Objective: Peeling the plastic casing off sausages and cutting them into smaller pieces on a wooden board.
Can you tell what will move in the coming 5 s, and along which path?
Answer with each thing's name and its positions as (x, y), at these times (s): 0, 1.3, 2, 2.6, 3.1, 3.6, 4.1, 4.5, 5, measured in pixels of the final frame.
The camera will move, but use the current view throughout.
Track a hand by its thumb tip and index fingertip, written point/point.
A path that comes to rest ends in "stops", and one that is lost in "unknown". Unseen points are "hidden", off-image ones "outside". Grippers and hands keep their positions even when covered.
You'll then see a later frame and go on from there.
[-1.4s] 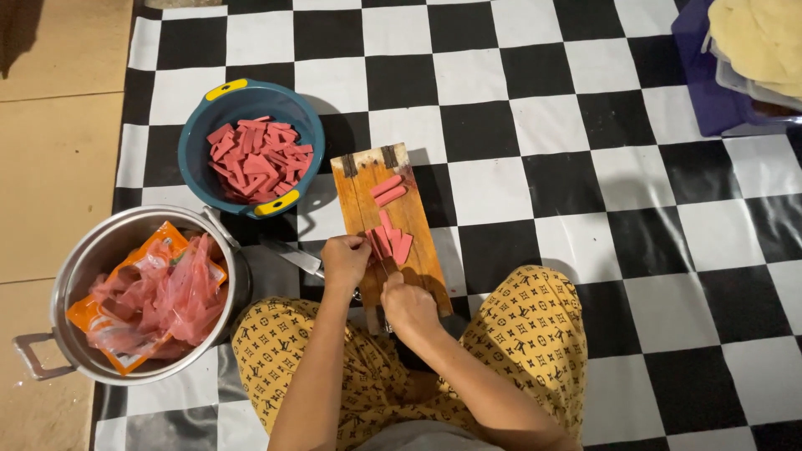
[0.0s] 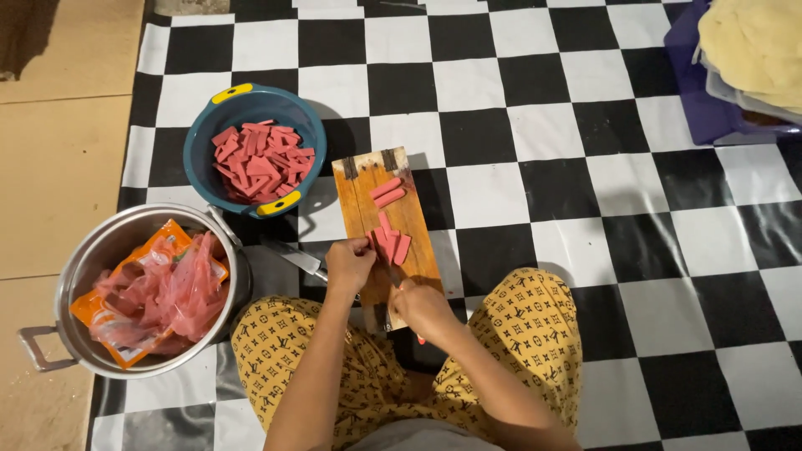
red-handled knife: (399, 296) (399, 283) (389, 287) (388, 287) (392, 291) (384, 288) (381, 284) (379, 279) (390, 291)
short pink sausage piece: (390, 197) (362, 240) (371, 254) stops
right hand: (395, 298)/(404, 303) (397, 294)/(406, 300) (388, 292)/(397, 297) (389, 289)/(395, 301) (395, 298)/(397, 300) (385, 294)/(393, 303) (384, 288)/(389, 299) (387, 286)/(389, 292) (395, 302)/(400, 309)

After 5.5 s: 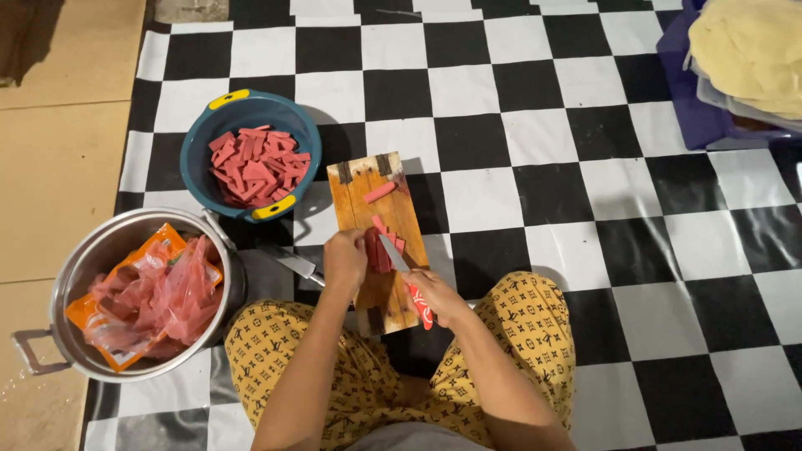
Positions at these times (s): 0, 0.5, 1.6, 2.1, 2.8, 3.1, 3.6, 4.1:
red-handled knife: (406, 277) (412, 280) (386, 288) (384, 287) (393, 297) (383, 292) (380, 287) (380, 282)
short pink sausage piece: (380, 192) (392, 186) (369, 256) (368, 256) (367, 255) stops
left hand: (361, 241)/(365, 234) (389, 190)/(387, 188) (364, 259)/(362, 260) (366, 261)/(362, 259) (366, 261)/(363, 260) (361, 258)/(363, 261) (363, 260)/(362, 260) (372, 271)/(367, 265)
right hand: (407, 273)/(409, 289) (412, 277)/(412, 290) (383, 294)/(391, 301) (390, 293)/(390, 301) (391, 306)/(395, 313) (381, 295)/(389, 308) (383, 292)/(388, 303) (389, 288)/(389, 294)

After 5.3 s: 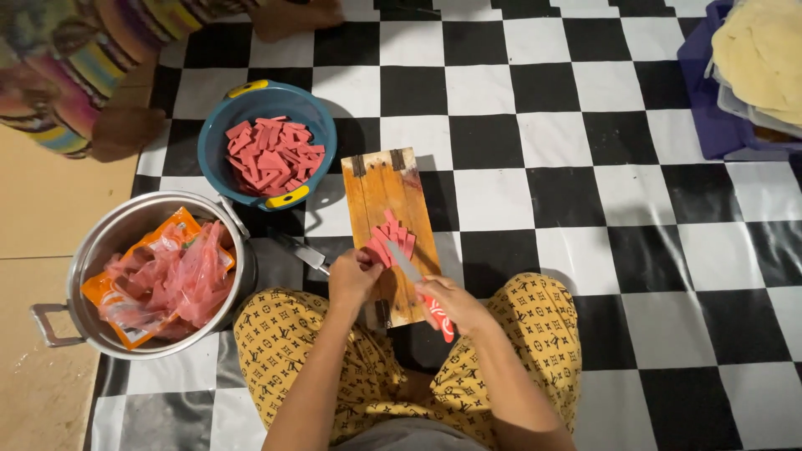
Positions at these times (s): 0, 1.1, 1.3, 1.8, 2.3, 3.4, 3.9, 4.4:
red-handled knife: (420, 287) (451, 273) (453, 275) (452, 276) (453, 270) (443, 273) (437, 276) (428, 270)
bunch of pink sausage slices: (390, 241) (385, 217) (332, 196) hidden hidden hidden hidden hidden
orange sausage package: (149, 278) (149, 278) (149, 278) (149, 278) (149, 278) (150, 262) (139, 272) (130, 274)
left hand: (381, 269)/(368, 264) (391, 230)/(386, 214) (346, 219)/(345, 200) (401, 221)/(384, 218) (362, 190)/(353, 198) (169, 293)/(169, 301) (142, 273)/(128, 272) (118, 289)/(125, 285)
right hand: (420, 284)/(422, 300) (450, 265)/(447, 281) (451, 264)/(449, 280) (449, 266)/(449, 281) (451, 264)/(451, 279) (439, 268)/(440, 282) (434, 270)/(436, 283) (424, 264)/(425, 276)

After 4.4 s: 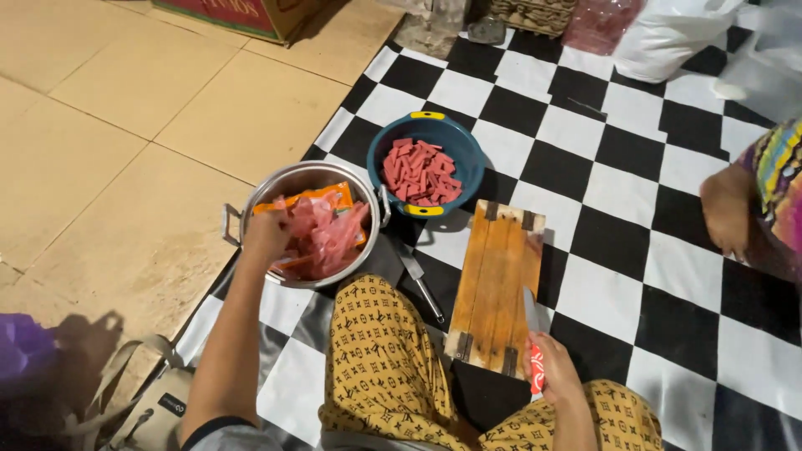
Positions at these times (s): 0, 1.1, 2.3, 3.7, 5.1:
left hand: (284, 230)/(289, 229) (312, 208)/(317, 185) (336, 205)/(315, 212) (307, 194)/(284, 194) (321, 211)/(305, 198)

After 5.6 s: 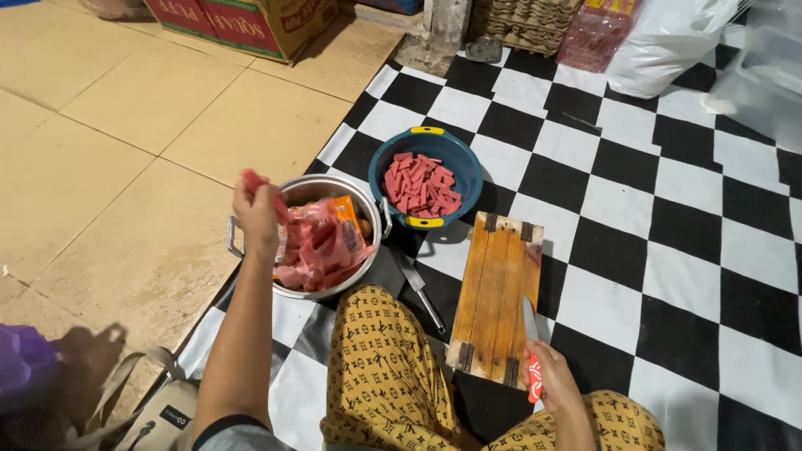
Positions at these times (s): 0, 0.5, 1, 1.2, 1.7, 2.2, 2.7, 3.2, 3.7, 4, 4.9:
red-handled knife: (533, 348) (536, 350) (536, 355) (553, 356) (581, 372) (585, 371) (579, 373) (569, 377) (555, 408) (555, 414) (539, 420)
long pink sausage: hidden hidden hidden hidden hidden hidden hidden (498, 325) (498, 350) (501, 356) (505, 353)
long pink sausage: hidden hidden hidden hidden hidden (541, 303) (536, 306) (535, 322) stops
left hand: (268, 189)/(265, 180) (323, 237)/(315, 221) (284, 188)/(278, 205) (361, 195)/(345, 205) (547, 315)/(534, 281) (538, 307)/(536, 281) (533, 315)/(541, 296) (501, 297)/(509, 303) (509, 355)/(505, 337) (509, 358)/(513, 344) (520, 360)/(517, 341)
right hand: (530, 341)/(524, 354) (533, 342)/(528, 355) (533, 347)/(528, 361) (553, 352)/(547, 359) (586, 356)/(577, 348) (591, 347)/(578, 339) (592, 351)/(567, 345) (562, 356)/(558, 345) (523, 370)/(522, 345) (519, 372)/(517, 351) (536, 365)/(527, 347)

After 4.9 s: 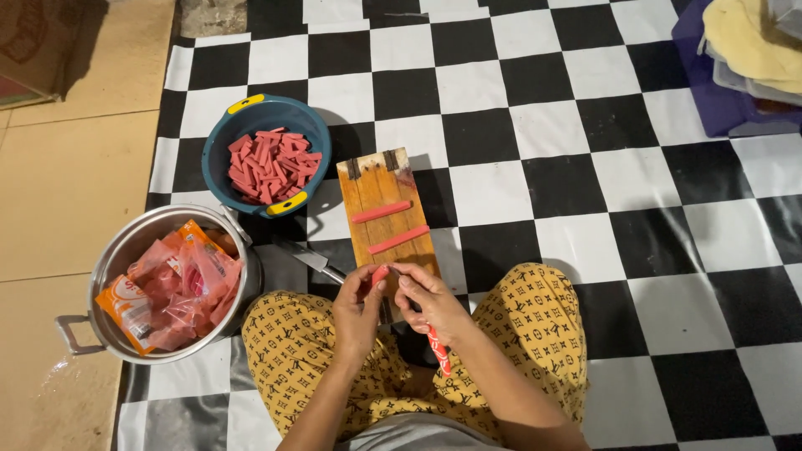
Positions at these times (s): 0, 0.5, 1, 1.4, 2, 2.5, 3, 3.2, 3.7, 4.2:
red-handled knife: (426, 322) (425, 328) (429, 319) (428, 321) (476, 291) (441, 298) (451, 295) (448, 292) (451, 291) (445, 306)
long pink sausage: (372, 283) (369, 276) (373, 278) (373, 279) (353, 223) (360, 234) (380, 227) stops
long pink sausage: (381, 210) (381, 210) (381, 210) (381, 210) (381, 210) (381, 210) (381, 210) (381, 210) (383, 190) (389, 263)
translucent pink sausage casing: hidden hidden hidden (386, 275) (429, 228) (400, 234) (120, 273) hidden hidden hidden
left hand: (385, 282)/(379, 267) (364, 270)/(374, 262) (367, 272)/(379, 269) (383, 282)/(383, 273) (335, 219)/(335, 225) (401, 271)/(394, 227) (167, 274)/(119, 275) (280, 239)/(270, 217) (395, 202)/(397, 189) (397, 263)/(400, 254)
right hand: (403, 278)/(393, 266) (398, 283)/(390, 274) (403, 285)/(391, 268) (402, 283)/(391, 269) (471, 240)/(463, 227) (418, 262)/(409, 245) (429, 257)/(416, 250) (429, 253)/(419, 247) (432, 251)/(424, 246) (409, 270)/(402, 246)

